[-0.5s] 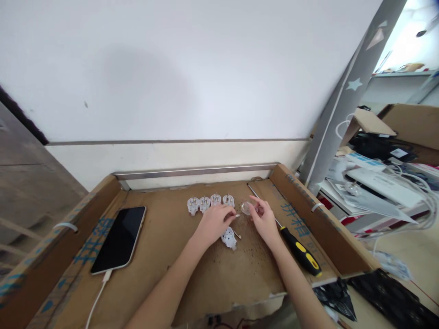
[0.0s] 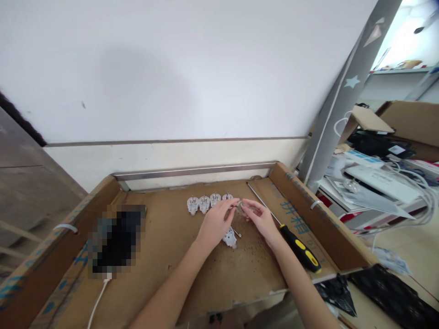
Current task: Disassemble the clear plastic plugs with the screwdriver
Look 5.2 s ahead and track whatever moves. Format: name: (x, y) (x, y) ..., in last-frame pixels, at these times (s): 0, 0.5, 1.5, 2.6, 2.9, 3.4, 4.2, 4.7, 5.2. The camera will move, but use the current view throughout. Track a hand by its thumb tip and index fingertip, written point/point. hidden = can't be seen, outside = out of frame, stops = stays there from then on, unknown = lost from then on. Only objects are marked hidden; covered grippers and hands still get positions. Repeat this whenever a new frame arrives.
clear plastic plug shell: (242, 208) (241, 212) (244, 221) (241, 207) (241, 209) (241, 207) (242, 206) (256, 199) (243, 205)
left hand: (233, 210)/(239, 202) (233, 212)/(244, 204) (238, 214)/(247, 208) (233, 209)/(237, 203) (233, 207)/(235, 205) (234, 211)/(235, 209) (235, 212)/(236, 208) (244, 209)/(246, 208) (233, 196)/(236, 193)
right hand: (243, 207)/(242, 202) (242, 208)/(240, 204) (242, 210)/(238, 208) (244, 211)/(243, 197) (242, 215)/(240, 199) (241, 215)/(241, 199) (243, 214)/(243, 198) (255, 202)/(258, 191) (244, 210)/(245, 196)

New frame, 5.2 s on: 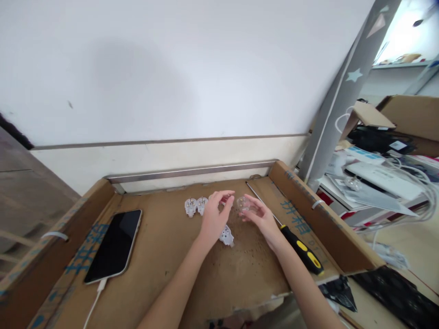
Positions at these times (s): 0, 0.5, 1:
left hand: (231, 197)/(234, 193) (240, 206)/(240, 204) (240, 207)/(241, 206)

